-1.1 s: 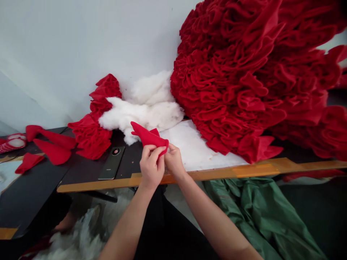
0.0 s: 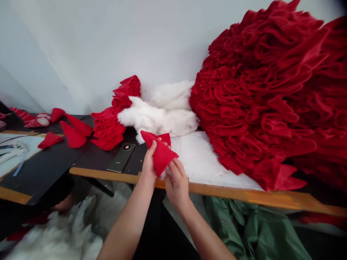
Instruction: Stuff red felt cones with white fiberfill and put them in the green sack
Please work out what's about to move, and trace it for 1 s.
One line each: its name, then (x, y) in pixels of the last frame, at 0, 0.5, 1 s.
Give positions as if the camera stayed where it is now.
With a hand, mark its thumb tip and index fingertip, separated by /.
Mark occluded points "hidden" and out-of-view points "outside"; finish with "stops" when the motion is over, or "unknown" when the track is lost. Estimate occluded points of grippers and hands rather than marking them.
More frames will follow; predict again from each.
left hand: (156, 140)/(161, 140) (152, 140)/(159, 140) (163, 146)/(163, 138)
right hand: (169, 171)/(164, 157) (166, 173)/(156, 161) (165, 174)/(161, 157)

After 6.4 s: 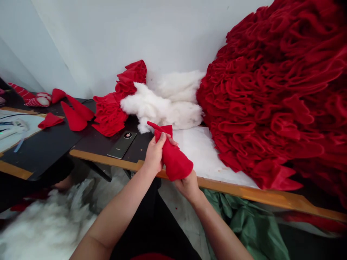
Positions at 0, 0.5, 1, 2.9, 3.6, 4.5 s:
red felt cone: (173, 158) (168, 147) (168, 149) (184, 173) (174, 163) (182, 160)
left hand: (165, 131)/(167, 136) (163, 130)/(164, 133) (165, 137)/(170, 138) (177, 165)/(177, 151) (185, 185)/(173, 147) (177, 163)/(176, 154)
right hand: (170, 167)/(167, 157) (176, 164)/(175, 150) (177, 163)/(170, 157) (195, 192)/(190, 182) (178, 177)/(180, 164) (184, 167)/(185, 153)

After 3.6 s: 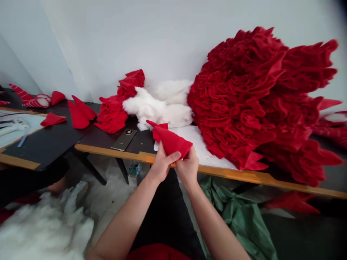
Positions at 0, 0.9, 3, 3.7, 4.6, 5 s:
left hand: (182, 152)/(172, 132) (175, 148)/(174, 140) unknown
right hand: (176, 155)/(178, 145) (181, 149)/(181, 139) (176, 143)/(179, 139) (176, 145)/(173, 136) (176, 146)/(171, 141) (177, 140)/(179, 135)

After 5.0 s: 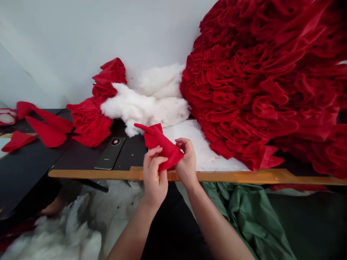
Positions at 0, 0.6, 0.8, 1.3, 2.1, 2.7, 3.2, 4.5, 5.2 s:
red felt cone: (167, 152) (157, 151) (163, 151) (164, 151) (168, 154) (161, 156) (147, 159) (156, 158) (156, 159)
left hand: (163, 163)/(169, 160) (155, 156)/(147, 155) (159, 159)/(154, 153) (163, 162)/(166, 158) (160, 164)/(166, 162) (158, 166)/(160, 165) (138, 148)/(143, 147) (151, 146)/(151, 142) (150, 147)/(153, 144)
right hand: (172, 152)/(174, 145) (167, 157)/(169, 150) (170, 159)/(167, 152) (170, 155)/(169, 149) (174, 159)/(174, 151) (165, 161)/(162, 154) (164, 158)/(165, 154) (159, 165)/(157, 155) (159, 165)/(158, 156)

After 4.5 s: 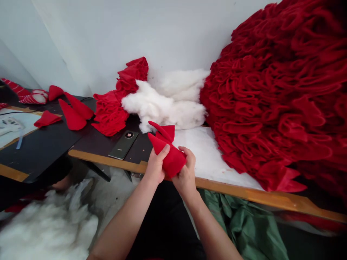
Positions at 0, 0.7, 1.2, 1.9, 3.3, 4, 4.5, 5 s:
red felt cone: (169, 157) (169, 157) (160, 143) (152, 128) (171, 121) (166, 134) (164, 137) (165, 140)
right hand: (171, 164)/(171, 154) (171, 164)/(172, 154) (176, 161)/(170, 156) (166, 114)/(164, 104) (178, 127)/(175, 125) (171, 145)/(162, 139) (175, 143)/(167, 142) (174, 143)/(165, 147)

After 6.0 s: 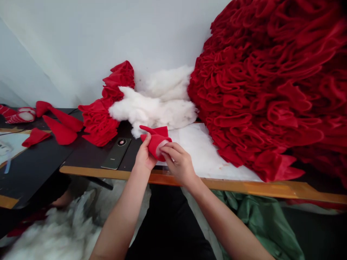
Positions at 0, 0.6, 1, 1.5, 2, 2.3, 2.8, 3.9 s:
red felt cone: (157, 146) (157, 146) (150, 138) (143, 127) (150, 112) (154, 116) (152, 134) (146, 138)
small tuft of white fiberfill: hidden hidden hidden hidden (166, 117) (164, 123) (154, 137) hidden
left hand: (150, 133)/(158, 134) (151, 132)/(159, 135) (137, 128)/(144, 126) (131, 114)/(138, 112) (145, 101)/(147, 102) (148, 103)/(151, 106) (146, 121)/(150, 123) (133, 128)/(142, 128)
right hand: (166, 151)/(159, 151) (163, 152)/(158, 155) (172, 127)/(168, 123) (155, 114)/(151, 115) (166, 113)/(165, 112) (169, 122)/(168, 119) (160, 144)/(150, 143) (173, 138)/(167, 135)

